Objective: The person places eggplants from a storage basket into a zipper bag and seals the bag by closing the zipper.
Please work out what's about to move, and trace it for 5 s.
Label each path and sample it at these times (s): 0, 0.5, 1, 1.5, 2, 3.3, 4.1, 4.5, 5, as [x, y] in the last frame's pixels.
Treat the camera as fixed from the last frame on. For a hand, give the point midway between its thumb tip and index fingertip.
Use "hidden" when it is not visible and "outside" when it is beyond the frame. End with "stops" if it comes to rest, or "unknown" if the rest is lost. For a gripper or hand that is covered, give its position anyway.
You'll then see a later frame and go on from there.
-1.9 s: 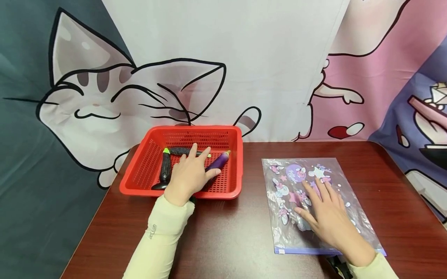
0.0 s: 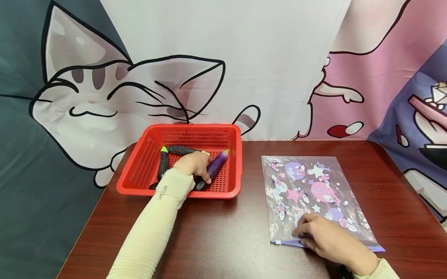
large purple eggplant: [211, 170] [211, 171] [211, 169] [208, 163] [207, 162] [217, 179] [239, 206] [245, 215] [246, 222]
left hand: [211, 171] [207, 178] [202, 178] [198, 173] [198, 172] [207, 185] [225, 210] [229, 220] [230, 226]
right hand: [299, 241] [295, 233] [296, 227] [298, 232] [293, 229] [288, 222] [287, 220] stops

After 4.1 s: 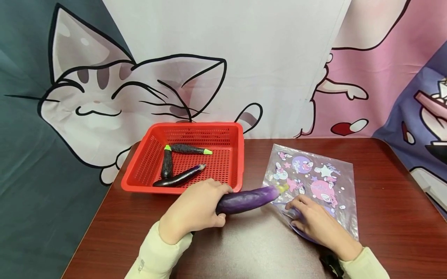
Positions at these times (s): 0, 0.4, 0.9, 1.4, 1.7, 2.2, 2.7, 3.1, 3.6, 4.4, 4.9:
large purple eggplant: [239, 202] [245, 212] [247, 218] [251, 220] [255, 218] [260, 219] [264, 218] [267, 213] [272, 209] [281, 204] [289, 200]
left hand: [227, 207] [231, 217] [232, 223] [237, 229] [242, 229] [250, 229] [256, 228] [262, 223] [266, 217] [270, 214] [278, 213]
right hand: [289, 218] [291, 217] [289, 216] [291, 210] [289, 202] [289, 207] [291, 206] [292, 204] [292, 202] [290, 198] [293, 197]

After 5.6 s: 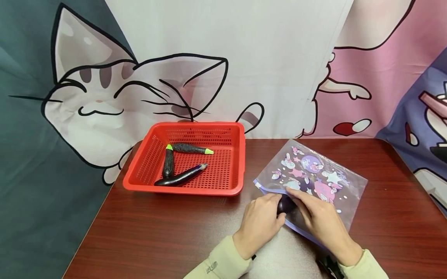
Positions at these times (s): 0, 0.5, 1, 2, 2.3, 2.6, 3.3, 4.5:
large purple eggplant: [295, 193] [300, 188] [304, 186] stops
left hand: [282, 207] [286, 206] [289, 206] [288, 204] [289, 206] [287, 209] [270, 204] [229, 163]

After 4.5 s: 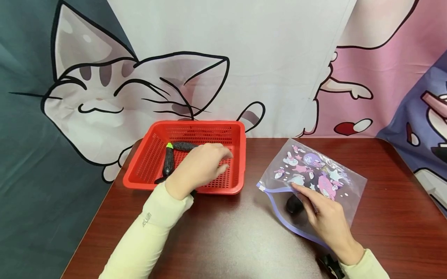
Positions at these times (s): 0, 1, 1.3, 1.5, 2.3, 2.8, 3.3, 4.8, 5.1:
slim dark eggplant: [179, 176] [179, 176] [179, 176] [179, 176] [183, 174] [184, 174] [187, 172] [204, 156] [209, 148]
left hand: [229, 162] [212, 149] [208, 155] [205, 161] [202, 167] [202, 169] [204, 166] [209, 149] [209, 148]

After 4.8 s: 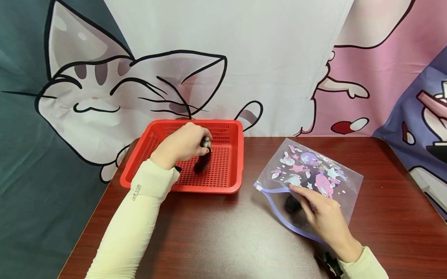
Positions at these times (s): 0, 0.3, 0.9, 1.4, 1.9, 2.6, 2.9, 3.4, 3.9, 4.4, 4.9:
slim dark eggplant: [203, 157] [208, 149] [211, 146] [218, 159] [227, 177] [245, 199] [252, 206] [264, 211] [270, 208] [275, 203] [276, 200]
left hand: [207, 148] [207, 147] [206, 148] [207, 164] [215, 184] [230, 208] [239, 216] [251, 220] [260, 217] [264, 211] [266, 208]

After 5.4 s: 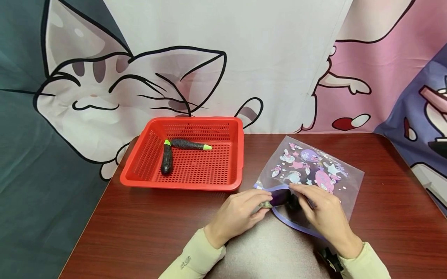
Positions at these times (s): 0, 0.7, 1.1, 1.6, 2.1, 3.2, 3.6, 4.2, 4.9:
slim dark eggplant: [279, 197] [282, 194] [285, 192] [288, 191] [290, 188] [295, 182] stops
left hand: [270, 205] [272, 203] [275, 204] [278, 205] [282, 205] [290, 204] [291, 202] [292, 203] [291, 205]

